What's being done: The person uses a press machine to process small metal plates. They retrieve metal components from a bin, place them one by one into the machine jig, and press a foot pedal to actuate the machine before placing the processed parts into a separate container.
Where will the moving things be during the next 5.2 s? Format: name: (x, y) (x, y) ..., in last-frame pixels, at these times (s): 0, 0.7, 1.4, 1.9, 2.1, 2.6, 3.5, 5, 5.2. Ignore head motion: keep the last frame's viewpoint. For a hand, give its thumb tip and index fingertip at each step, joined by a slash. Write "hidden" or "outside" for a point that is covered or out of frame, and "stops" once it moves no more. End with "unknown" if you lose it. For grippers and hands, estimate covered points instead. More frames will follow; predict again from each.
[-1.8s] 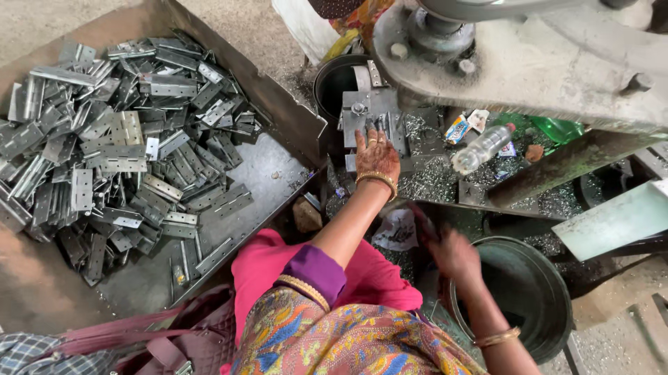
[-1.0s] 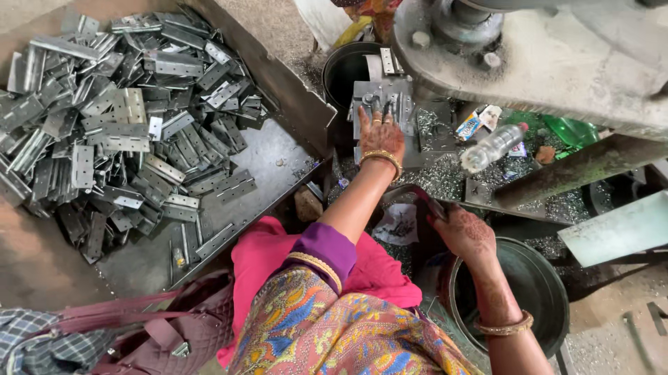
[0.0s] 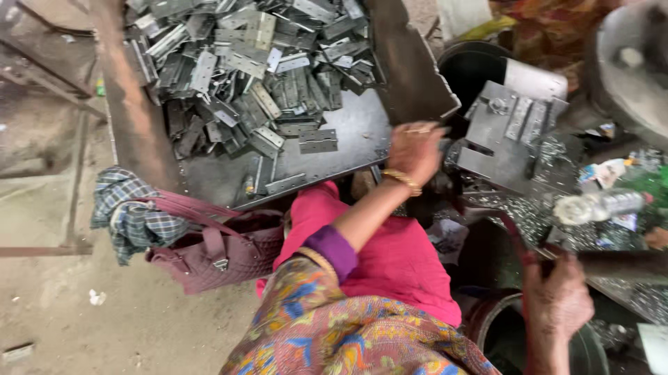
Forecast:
dark red press lever: (506, 224) (508, 216) (509, 212) (515, 215) (516, 212) (530, 223) (500, 252) (501, 241) (507, 235)
steel hinge: (526, 120) (526, 120) (526, 120) (526, 120) (526, 120) (526, 120) (526, 120) (540, 71) (531, 71)
steel hinge: (318, 141) (322, 154) (337, 163) (339, 171) (356, 137) (528, 159) (517, 142) (519, 113) (523, 105)
left hand: (435, 148)/(437, 135) (315, 159)/(316, 153) (332, 176)/(333, 151) (327, 178)/(322, 165) (347, 145)/(339, 132) (513, 194)/(518, 179) (513, 173)/(503, 156) (507, 147)/(500, 136) (512, 136)/(506, 122)
right hand: (526, 254)/(558, 262) (537, 238)/(553, 241) (537, 237)/(556, 234) (534, 239)/(555, 236) (535, 239)/(554, 238) (529, 245)/(546, 238) (494, 270)/(509, 270) (495, 263)/(510, 266) (506, 259)/(522, 259)

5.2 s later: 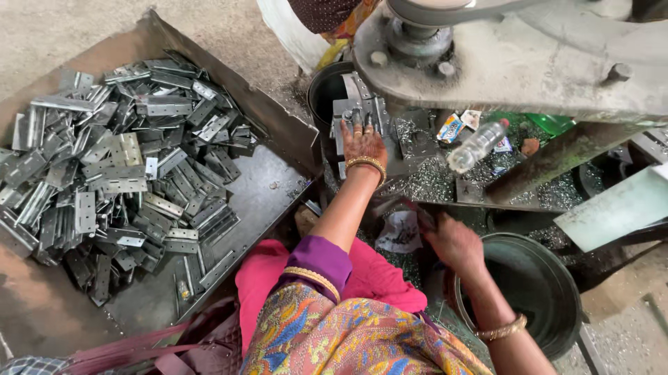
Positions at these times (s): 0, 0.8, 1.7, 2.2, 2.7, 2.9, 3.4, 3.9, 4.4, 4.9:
dark red press lever: (421, 214) (424, 199) (419, 225) (417, 212) (419, 210) (422, 226) (418, 229) (412, 210) (409, 206) (405, 208)
steel hinge: (367, 112) (366, 85) (366, 85) (366, 85) (366, 85) hidden hidden hidden hidden hidden
steel hinge: hidden (404, 133) (367, 143) (368, 134) (370, 120) (371, 118) (360, 125) (377, 127) stops
left hand: (379, 136)/(372, 127) (409, 151)/(408, 141) (382, 155)/(375, 143) (380, 158)/(375, 148) (382, 146)/(376, 140) (378, 151)/(374, 139) (380, 144)/(374, 129) (227, 237)/(217, 225) (267, 215)/(241, 209) (215, 235)/(203, 230)
right hand: (428, 234)/(442, 228) (428, 201)/(438, 195) (419, 239)/(433, 237) (424, 228)/(441, 228) (426, 226)/(443, 225) (422, 244)/(437, 244) (423, 251)/(437, 253) (458, 220)/(463, 217) (457, 213)/(463, 214) (451, 213)/(459, 221)

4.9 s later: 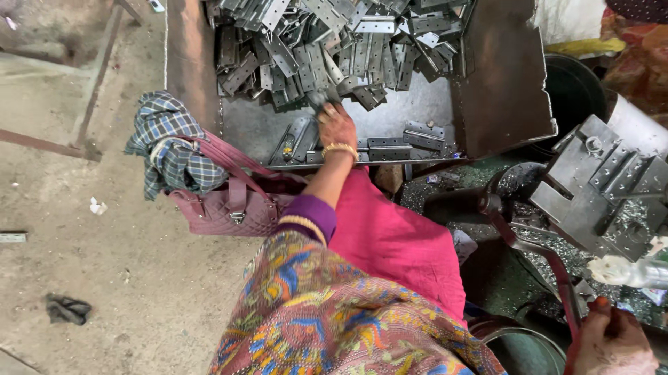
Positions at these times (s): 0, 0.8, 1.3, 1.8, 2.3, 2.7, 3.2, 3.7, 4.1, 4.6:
dark red press lever: (548, 258) (572, 271) (527, 284) (527, 286) (530, 281) (522, 286) (586, 279) (572, 265) (524, 285) (527, 281)
steel hinge: (624, 175) (624, 175) (624, 175) (655, 154) (667, 135) hidden hidden hidden hidden hidden
steel hinge: (324, 100) (622, 219) (628, 202) (628, 188) (645, 170) (645, 169) outside stops
steel hinge: hidden hidden (598, 205) hidden hidden hidden (622, 225) (603, 206) (614, 195) (624, 177)
left hand: (339, 118)/(333, 104) (561, 237)/(566, 224) (575, 214)/(568, 203) (574, 204)/(575, 187) (574, 203)/(573, 189) (591, 188)/(587, 172) (589, 232)/(595, 226) (563, 228)/(565, 211) (584, 215)/(598, 191) (593, 212)/(603, 190)
right hand: (603, 308)/(594, 317) (586, 286)/(591, 289) (516, 302)/(524, 311) (511, 302)/(523, 309) (516, 298)/(529, 299) (505, 304)/(514, 312) (602, 292)/(609, 293) (575, 283)/(592, 283) (512, 308)/(520, 317) (504, 301)/(517, 292)

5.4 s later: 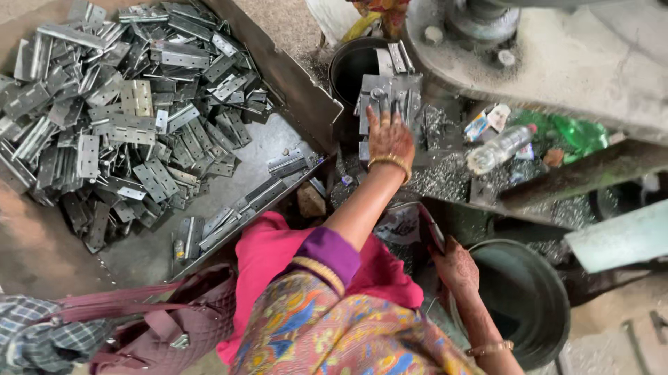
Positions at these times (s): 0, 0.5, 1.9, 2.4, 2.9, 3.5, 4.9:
dark red press lever: (430, 224) (438, 215) (428, 193) (433, 194) (436, 223) (432, 221) (433, 228)
steel hinge: (392, 106) (396, 100) (414, 105) (414, 105) (414, 105) (412, 81) hidden
steel hinge: (266, 193) (266, 193) (273, 177) (411, 138) (404, 129) (395, 118) (398, 104)
left hand: (409, 132)/(403, 119) (408, 126)/(401, 115) (277, 181)/(266, 182) (419, 155)/(411, 148) (412, 156)/(406, 144) (404, 150)/(402, 142) (411, 128)/(403, 120)
right hand: (429, 245)/(446, 243) (434, 229)/(452, 224) (454, 194)/(467, 191) (450, 198)/(464, 194) (435, 237)/(450, 233) (429, 239)/(446, 243) (433, 247)/(451, 242)

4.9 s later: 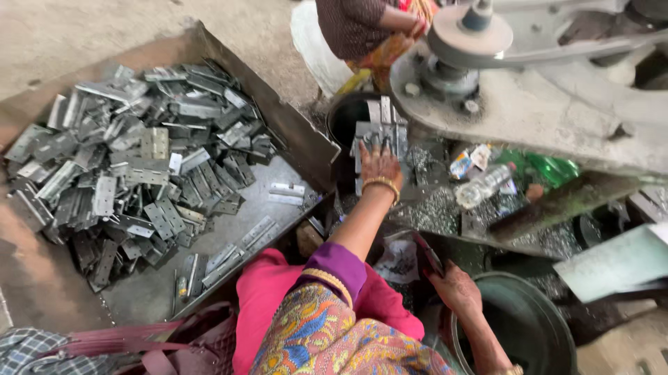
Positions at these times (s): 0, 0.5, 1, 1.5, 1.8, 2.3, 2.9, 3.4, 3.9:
dark red press lever: (426, 252) (423, 225) (416, 219) (426, 248) (426, 248) (426, 257) (427, 256) (411, 219) (410, 219)
steel hinge: (384, 139) (388, 108) stops
steel hinge: hidden (421, 158) (390, 170) (385, 160) (388, 152) (389, 144) (383, 145) (392, 139) (392, 139)
steel hinge: (257, 233) (257, 233) (257, 233) (257, 233) (257, 233) (257, 233) (257, 233) (265, 220) (271, 216)
left hand: (398, 159)/(391, 153) (417, 178)/(423, 167) (399, 199)/(391, 184) (395, 187)/(391, 178) (399, 174)/(393, 166) (400, 172)/(396, 165) (397, 174)/(394, 165) (265, 219)/(260, 208) (277, 221)/(269, 213)
right hand: (426, 270)/(444, 266) (437, 225)/(446, 222) (430, 228)/(447, 221) (421, 265)/(438, 266) (425, 264)/(442, 262) (424, 273)/(444, 264) (424, 275)/(442, 276) (444, 223)/(457, 230) (439, 221)/(455, 221)

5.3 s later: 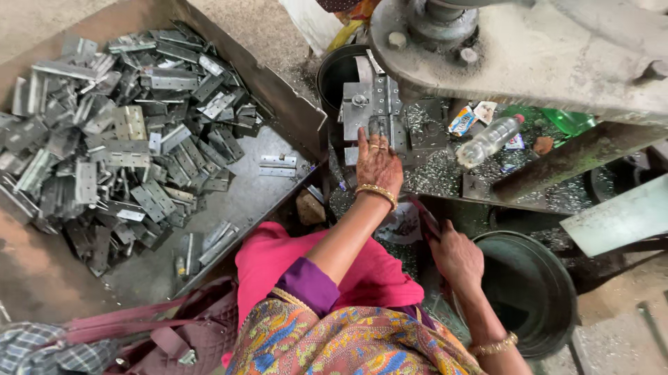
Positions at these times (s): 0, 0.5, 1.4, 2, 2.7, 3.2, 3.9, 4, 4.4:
dark red press lever: (424, 216) (422, 225) (422, 226) (423, 215) (416, 189) (426, 222) (421, 201) (421, 203) (421, 197)
steel hinge: (386, 96) (386, 96) (385, 81) hidden hidden hidden hidden hidden hidden
steel hinge: (380, 129) (377, 131) (376, 114) (377, 105) (379, 66) stops
steel hinge: (401, 133) (401, 133) hidden hidden (391, 134) (381, 123) (380, 115) (379, 114) (377, 109)
left hand: (394, 156)/(385, 148) (391, 157)/(382, 151) (386, 140)/(382, 126) (387, 130)/(383, 123) (394, 150)/(388, 149) (397, 154)/(388, 143) (391, 143)/(386, 132) (391, 138)/(385, 124) (389, 127)/(381, 116)
right hand: (427, 232)/(443, 226) (424, 240)/(439, 241) (423, 242)/(439, 242) (425, 229)/(442, 225) (424, 199)/(437, 185) (424, 240)/(440, 230) (430, 225)/(445, 217) (429, 227)/(440, 217) (429, 221)/(450, 213)

